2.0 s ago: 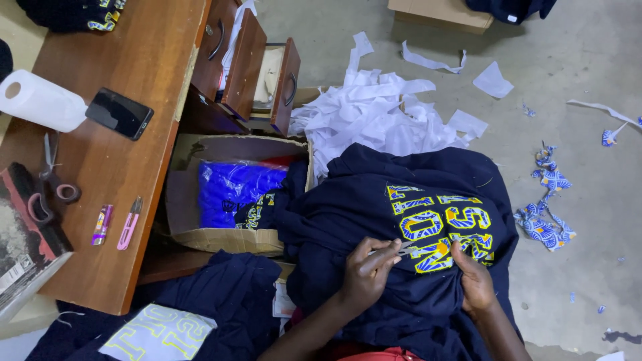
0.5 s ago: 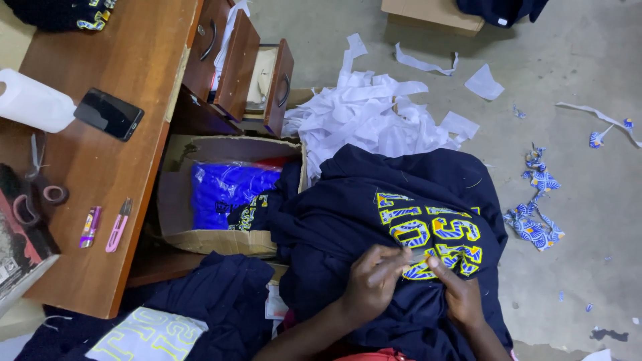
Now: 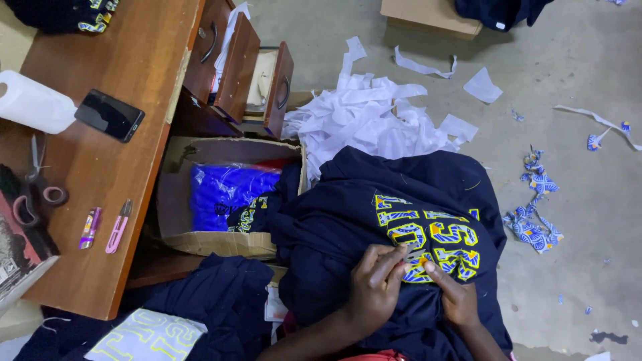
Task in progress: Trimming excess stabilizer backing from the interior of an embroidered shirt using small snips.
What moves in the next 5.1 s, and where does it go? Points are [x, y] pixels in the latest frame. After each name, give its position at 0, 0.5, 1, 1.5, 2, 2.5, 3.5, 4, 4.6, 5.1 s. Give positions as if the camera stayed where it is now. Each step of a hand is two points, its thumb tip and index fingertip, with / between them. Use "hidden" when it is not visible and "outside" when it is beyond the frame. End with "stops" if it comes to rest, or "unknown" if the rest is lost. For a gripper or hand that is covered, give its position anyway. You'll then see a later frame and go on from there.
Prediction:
small red-handled thread snips: [411, 257] [412, 261] [406, 256] [397, 242] [387, 254] [392, 253] [387, 259] [387, 257] [379, 250] [386, 255]
left hand: [404, 267]/[406, 247] [406, 274]/[409, 255] [401, 269]/[407, 251] [398, 254]/[399, 237] [378, 263]/[383, 248] [383, 263]/[388, 246] [384, 268]/[388, 250] [379, 264]/[387, 254] [377, 262]/[376, 242] [384, 271]/[382, 250]
right hand: [430, 279]/[425, 264] [436, 269]/[427, 260] [436, 273]/[430, 263] [408, 280]/[406, 258] [434, 257]/[418, 249] [439, 261]/[430, 254] [441, 276]/[434, 268] [439, 281]/[428, 264] [445, 278]/[433, 265] [438, 282]/[429, 275]

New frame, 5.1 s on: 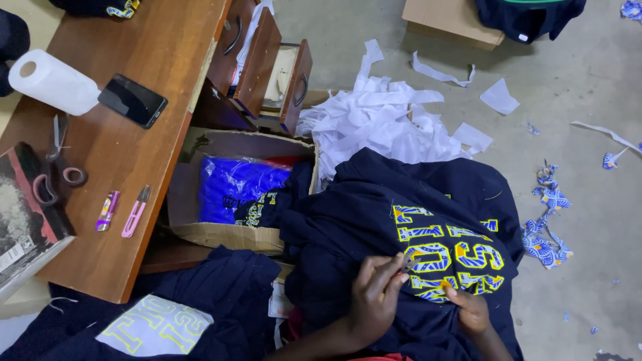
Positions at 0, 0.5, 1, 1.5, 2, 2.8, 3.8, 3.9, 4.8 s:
small red-handled thread snips: [406, 261] [402, 264] [401, 261] [406, 262] [409, 257] [423, 263] [429, 264] [428, 262] [355, 197]
left hand: [404, 276]/[403, 255] [399, 277]/[398, 257] [395, 269]/[400, 255] [401, 276]/[404, 255] [404, 273]/[404, 253] [415, 273]/[423, 256] [422, 274]/[430, 255] [421, 275]/[430, 256] [367, 207]/[359, 184]
right hand: [450, 290]/[441, 283] [455, 287]/[444, 274] [455, 289]/[447, 274] [450, 292]/[444, 287] [440, 294]/[436, 285] [434, 289]/[436, 270] [431, 293]/[434, 273] [431, 293]/[432, 276] [459, 282]/[449, 269]

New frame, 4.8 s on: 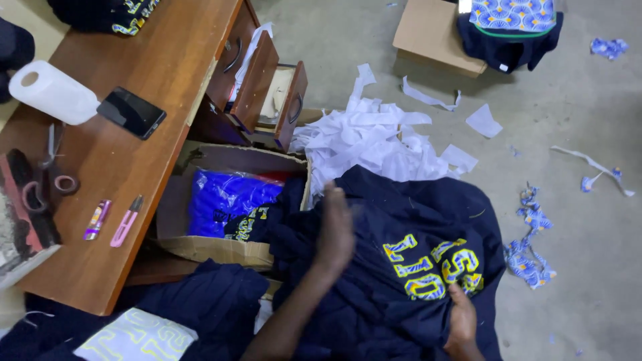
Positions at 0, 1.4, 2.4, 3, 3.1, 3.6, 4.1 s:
small red-handled thread snips: [341, 211] [393, 272] [391, 272] [392, 274] [395, 274] [405, 308] [394, 269]
left hand: [354, 220]/[344, 198] [381, 284]/[391, 264] [386, 282]/[392, 261] [383, 283]/[393, 267] [390, 287]/[396, 266] [392, 309]/[419, 277] [396, 278]/[400, 252]
right hand: [448, 292]/[438, 279] [419, 291]/[417, 273] [419, 295]/[418, 275] [418, 293]/[418, 276] [424, 286]/[421, 273] [437, 273]/[429, 268] [450, 262]/[430, 258]

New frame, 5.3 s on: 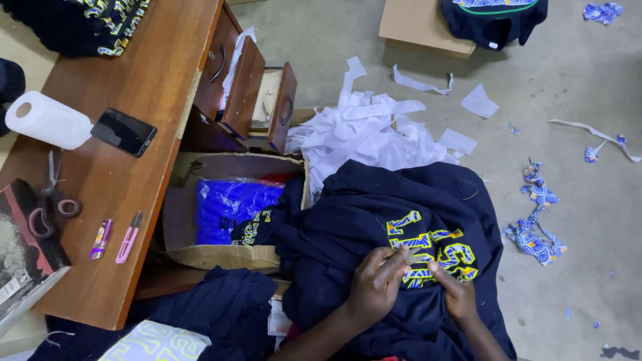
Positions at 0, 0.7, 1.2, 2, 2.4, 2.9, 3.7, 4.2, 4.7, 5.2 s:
small red-handled thread snips: [404, 259] [410, 250] [412, 250] [416, 252] [415, 252] [414, 260] [408, 251] [408, 256] [380, 225] [386, 261]
left hand: [405, 269]/[406, 247] [408, 264]/[409, 244] [407, 264]/[410, 243] [412, 265]/[413, 245] [407, 267]/[414, 247] [414, 261]/[423, 253] [406, 264]/[409, 244] [406, 265]/[409, 247] [382, 235]/[384, 218] [385, 272]/[384, 256]
right hand: [437, 268]/[429, 262] [430, 275]/[426, 266] [425, 275]/[423, 264] [428, 269]/[427, 258] [427, 268]/[426, 259] [425, 273]/[424, 262] [443, 261]/[430, 257] [447, 259]/[436, 254] [419, 260]/[410, 261] [449, 239]/[425, 248]

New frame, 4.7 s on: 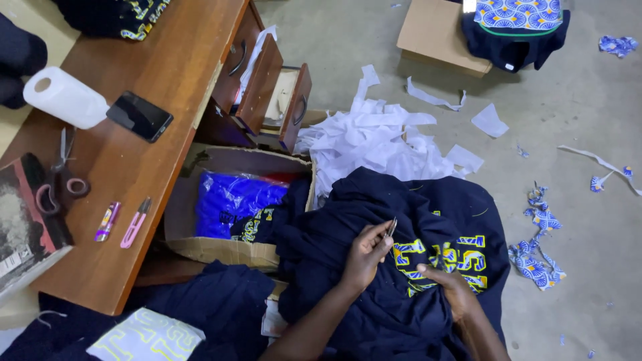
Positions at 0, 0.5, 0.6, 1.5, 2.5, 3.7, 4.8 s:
small red-handled thread snips: [389, 232] [394, 269] [395, 266] [391, 255] [391, 251] [394, 265] [396, 265]
left hand: [391, 242]/[393, 225] [392, 279]/[393, 263] [391, 278]/[392, 263] [389, 266]/[388, 253] [390, 259]/[389, 248] [391, 275]/[389, 260] [391, 274]/[391, 261]
right hand: [424, 270]/[415, 270] [456, 252]/[430, 259] [458, 252]/[434, 258] [465, 264]/[436, 258] [459, 275]/[438, 263] [466, 264]/[443, 256] [464, 264]/[440, 255]

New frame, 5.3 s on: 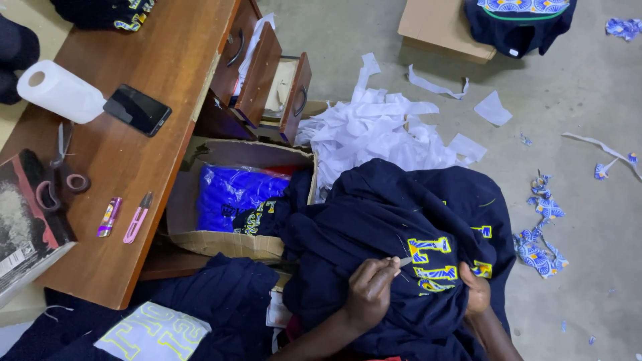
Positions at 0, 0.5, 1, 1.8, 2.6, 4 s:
small red-handled thread snips: [401, 263] [404, 250] [406, 254] [411, 256] [416, 253] [419, 254]
left hand: [394, 271]/[398, 261] [397, 261]/[401, 246] [399, 260]/[404, 250] [402, 262]/[408, 249] [407, 262]/[413, 248] [411, 267]/[422, 253]
right hand: [465, 263]/[438, 258] [460, 271]/[434, 266] [464, 265]/[435, 259] [463, 267]/[431, 264] [452, 273]/[437, 262] [442, 271]/[435, 257]

